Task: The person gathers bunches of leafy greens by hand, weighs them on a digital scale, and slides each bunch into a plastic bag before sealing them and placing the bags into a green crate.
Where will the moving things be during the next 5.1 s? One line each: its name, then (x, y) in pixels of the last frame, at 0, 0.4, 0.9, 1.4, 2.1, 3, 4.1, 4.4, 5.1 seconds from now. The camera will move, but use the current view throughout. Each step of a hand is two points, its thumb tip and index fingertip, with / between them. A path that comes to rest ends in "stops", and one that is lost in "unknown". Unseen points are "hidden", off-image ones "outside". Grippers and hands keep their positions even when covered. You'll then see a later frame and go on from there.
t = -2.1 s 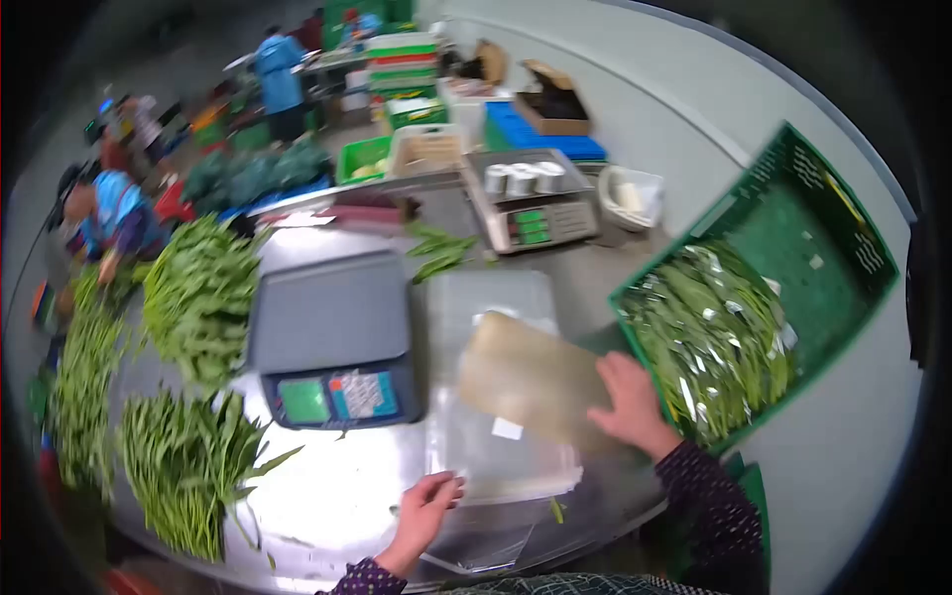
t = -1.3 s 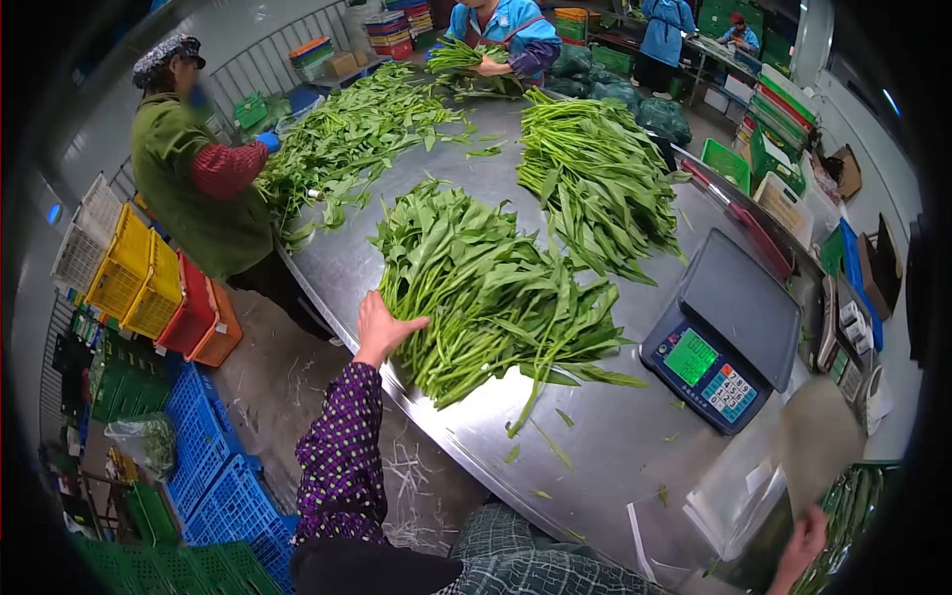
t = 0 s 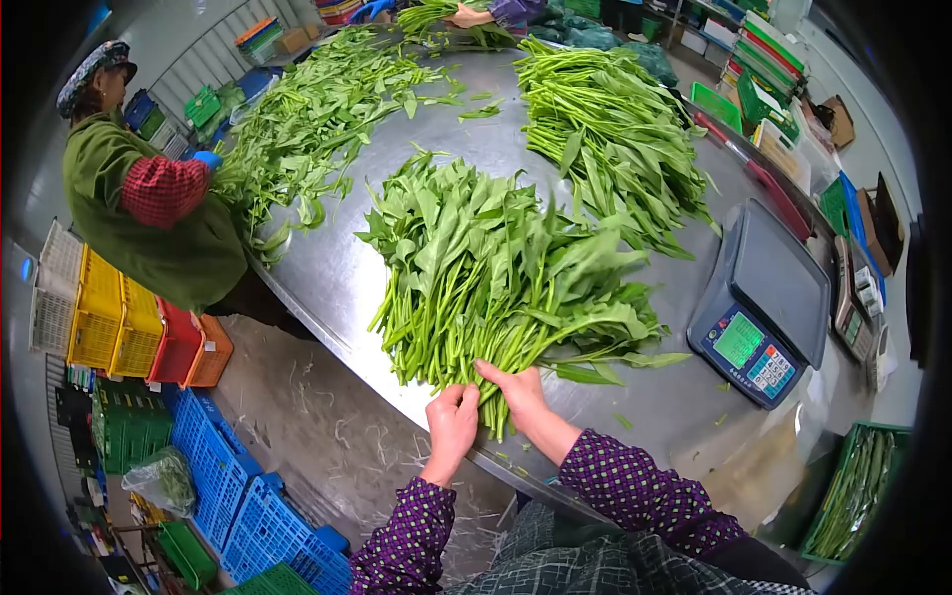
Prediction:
translucent beige plastic sheet: (751, 473) (751, 473) (751, 473) (751, 473) (751, 473) (770, 465) (774, 450) stops
bunch of leafy greens: (558, 320) (581, 329) (590, 332) (606, 328) (821, 218) (801, 272) stops
small handful of leafy stems: hidden hidden hidden hidden hidden (823, 305) (847, 289) (786, 289) (653, 371)
left hand: (470, 385)/(468, 401) (482, 405)/(471, 394) (534, 393)/(525, 404) (563, 402)/(525, 357) (559, 408)/(534, 368) (535, 391)/(538, 368) (663, 400)/(662, 380) (761, 433)/(751, 387) (634, 398)/(613, 382)
right hand: (480, 365)/(486, 358) (556, 391)/(556, 374) (557, 404)/(558, 380) (588, 403)/(581, 381) (811, 279)/(807, 269) (789, 495)/(795, 493) (850, 316)/(846, 323) (764, 414)/(767, 395) (740, 443)/(732, 433)

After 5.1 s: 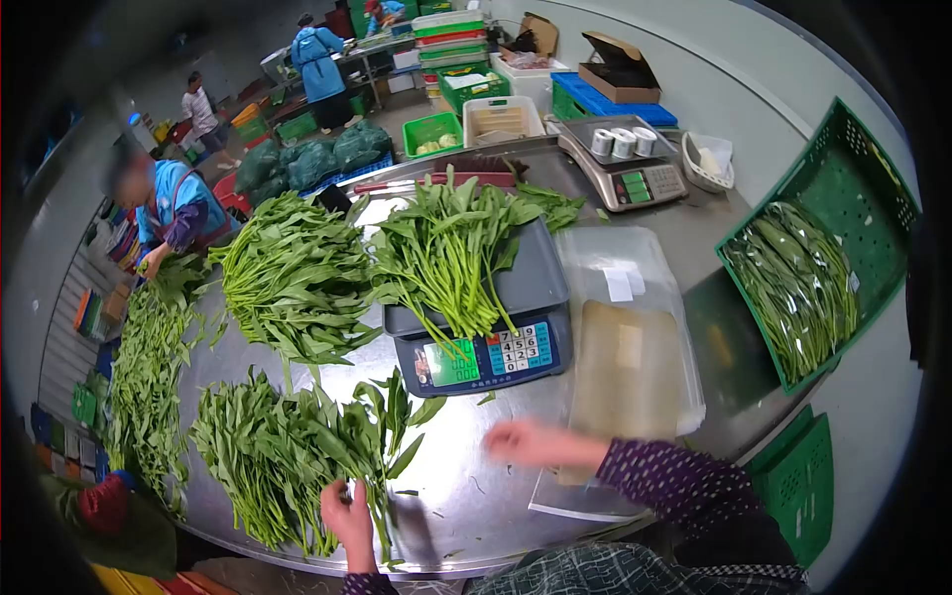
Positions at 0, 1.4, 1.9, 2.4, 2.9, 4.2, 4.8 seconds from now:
translucent beige plastic sheet: (626, 381) (626, 381) (626, 381) (626, 386) (633, 408) (720, 491) (695, 505)
bunch of leafy greens: (454, 256) (631, 418) (630, 420) (629, 426) (646, 437) (736, 492) (713, 503)
clear plastic bag: (622, 379) (622, 379) (622, 379) (622, 379) (622, 379) (628, 412) (616, 402)
left hand: (364, 484)/(343, 482) (597, 374)/(622, 353) (606, 370)/(605, 352) (600, 389)/(587, 398) (615, 392)/(622, 398) (636, 439)/(640, 406) (628, 475)/(627, 462)
right hand: (489, 455)/(487, 446) (653, 361)/(638, 338) (617, 296)/(618, 280) (674, 380)/(668, 385) (647, 389)/(676, 364) (716, 507)/(754, 465) (694, 519)/(731, 473)

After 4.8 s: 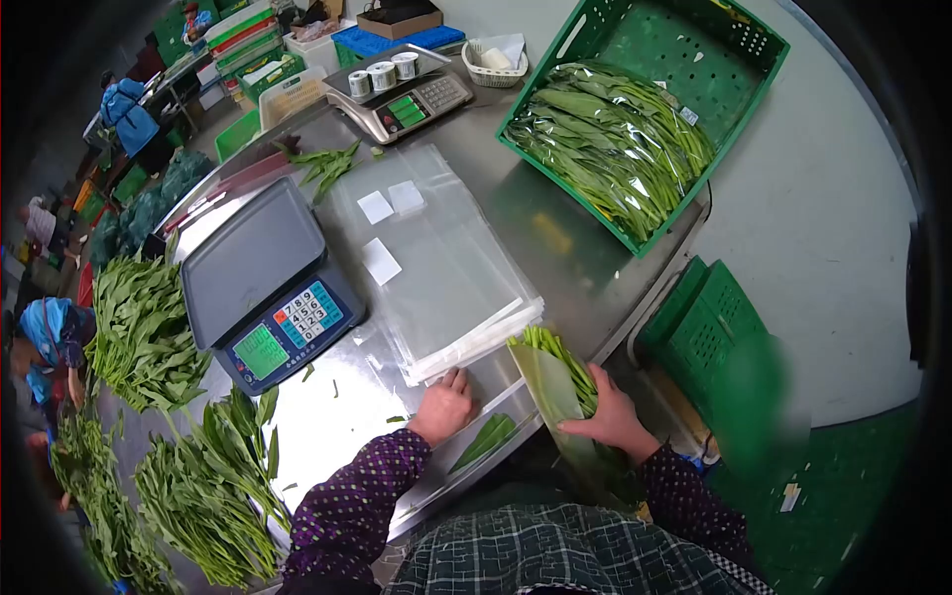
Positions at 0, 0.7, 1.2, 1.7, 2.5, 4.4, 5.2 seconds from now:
translucent beige plastic sheet: (565, 409) (532, 446) (497, 424) (461, 421) (431, 395) outside (539, 172)
bunch of leafy greens: (583, 402) (542, 433) (529, 440) (489, 445) (421, 322) (449, 397) (630, 294)
clear plastic bag: (424, 330) (439, 325) (457, 324) (448, 354) (429, 350) (468, 363) (623, 294)
left hand: (473, 399)/(466, 387) (490, 389)/(490, 377) (459, 401)/(457, 408) (414, 426)/(418, 419) (327, 437)/(257, 334) (459, 448)/(356, 420) outside
right hand: (566, 426)/(593, 362) (510, 438)/(525, 370) (487, 403)/(511, 357) (494, 381)/(494, 363) (536, 374)/(545, 385) unknown

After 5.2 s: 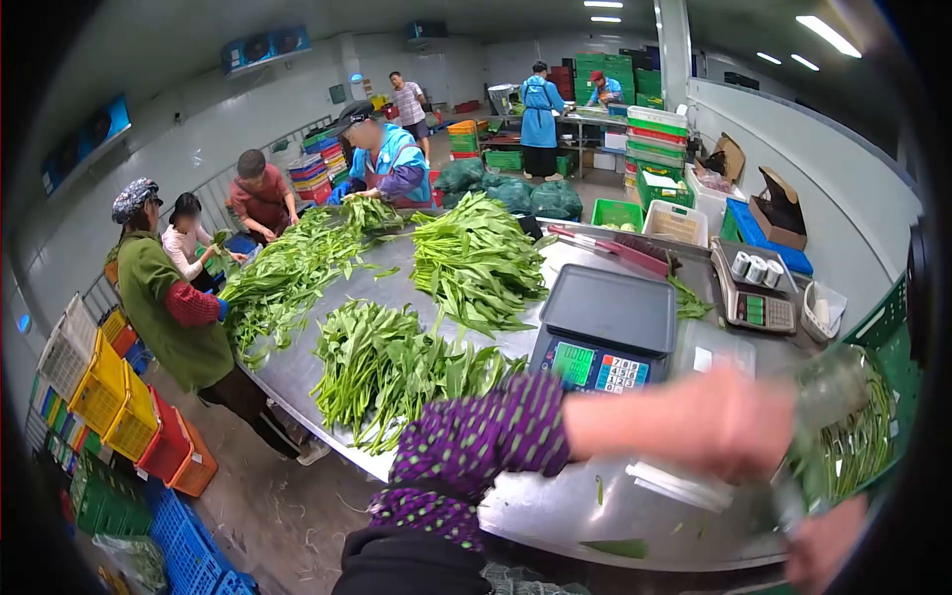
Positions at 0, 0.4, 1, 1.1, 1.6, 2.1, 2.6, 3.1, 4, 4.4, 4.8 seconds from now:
translucent beige plastic sheet: (833, 390) (833, 390) (833, 390) (833, 390) (833, 390) (833, 390) (833, 390) (833, 390) (804, 396) (750, 438) (627, 473)
bunch of leafy greens: (811, 476) (651, 524) (636, 542) (643, 530) (642, 540) (638, 537) (679, 511) (847, 361) (845, 416) stops
clear plastic bag: (803, 483) (648, 529) (632, 547) (638, 536) (633, 555) (635, 541) (680, 511) (848, 361) (845, 416) stops
left hand: (751, 465)/(740, 451) outside outside outside outside (556, 563)/(545, 564) (614, 550)/(610, 536) (720, 473)/(720, 466) (689, 467)/(684, 467) (586, 478)/(584, 477) (486, 412)/(484, 413)
right hand: (802, 537)/(808, 528) outside outside outside outside outside (728, 547)/(724, 526) (869, 424)/(889, 393) (800, 440)/(796, 451) (768, 462)/(766, 459) (693, 436)/(702, 438)

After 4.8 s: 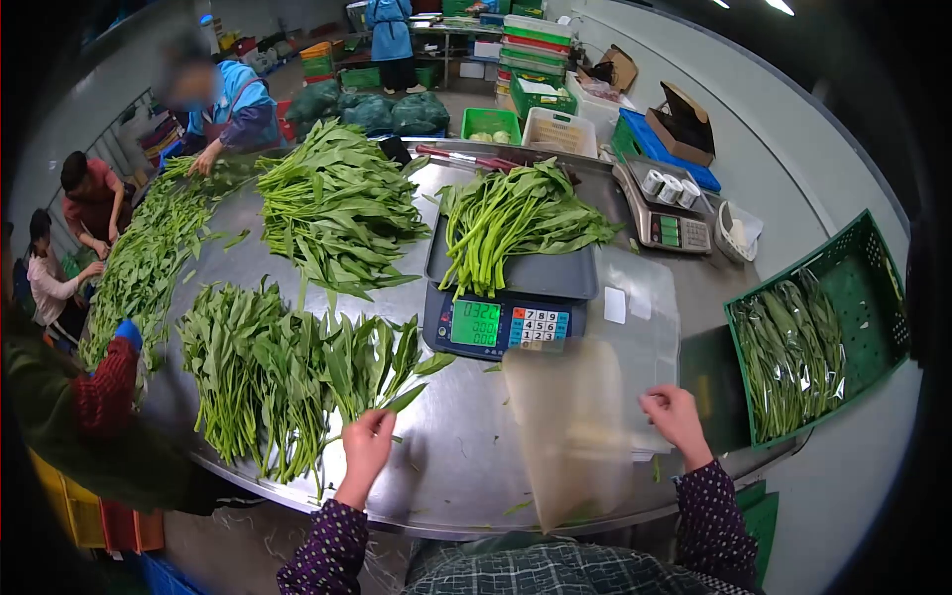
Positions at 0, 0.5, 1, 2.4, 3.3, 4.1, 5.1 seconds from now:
translucent beige plastic sheet: (568, 428) (568, 428) (568, 428) (561, 417) (659, 506) (629, 515) (607, 498)
bunch of leafy greens: (513, 220) (511, 218) (513, 231) (558, 451) (678, 503) (654, 511) (635, 506)
clear plastic bag: (632, 350) (632, 350) (632, 350) (632, 350) (613, 373) (613, 363) (626, 366)
left hand: (391, 415)/(388, 413) (448, 232)/(439, 243) (471, 233)/(477, 254) (522, 417)/(516, 425) (632, 456)/(638, 428) (620, 423)/(621, 418) (623, 440)/(626, 424)
right hand: (641, 401)/(649, 397) (502, 222)/(514, 261) (513, 244)/(517, 262) (619, 383)/(613, 380) (675, 500)/(706, 466) (660, 510)/(691, 479) (650, 478)/(665, 463)

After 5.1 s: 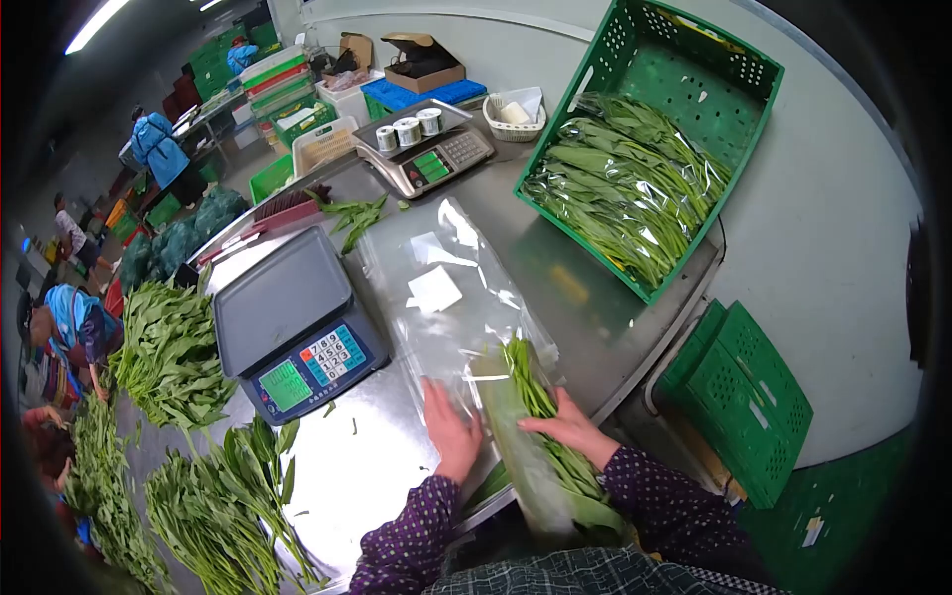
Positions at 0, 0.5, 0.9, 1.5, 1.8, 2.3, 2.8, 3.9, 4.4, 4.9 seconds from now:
translucent beige plastic sheet: (530, 446) (490, 445) (484, 424) (454, 349) (463, 389) (471, 350) outside (500, 256) stops
bunch of leafy greens: (558, 439) (491, 461) (482, 447) (425, 342) (439, 347) (447, 371) (473, 437) (497, 444) (499, 467) (494, 475)
clear plastic bag: (454, 320) (453, 376) (462, 399) (448, 360) (454, 398) (467, 401) (491, 406) (504, 458) (507, 474) (500, 483)
left hand: (464, 404)/(454, 388) (436, 456)/(437, 451) (452, 516)/(450, 481) (262, 350)/(208, 244) (387, 399)/(388, 374) (437, 443)/(437, 441) (410, 455)/(382, 441) (497, 581)/(504, 575) (494, 589)/(497, 582) (510, 585)/(509, 582)
right hand: (519, 423)/(547, 387) (526, 437)/(521, 424) (547, 484)/(550, 484) (585, 212)/(590, 216) (481, 421)/(468, 360) (485, 412)/(502, 383) unknown

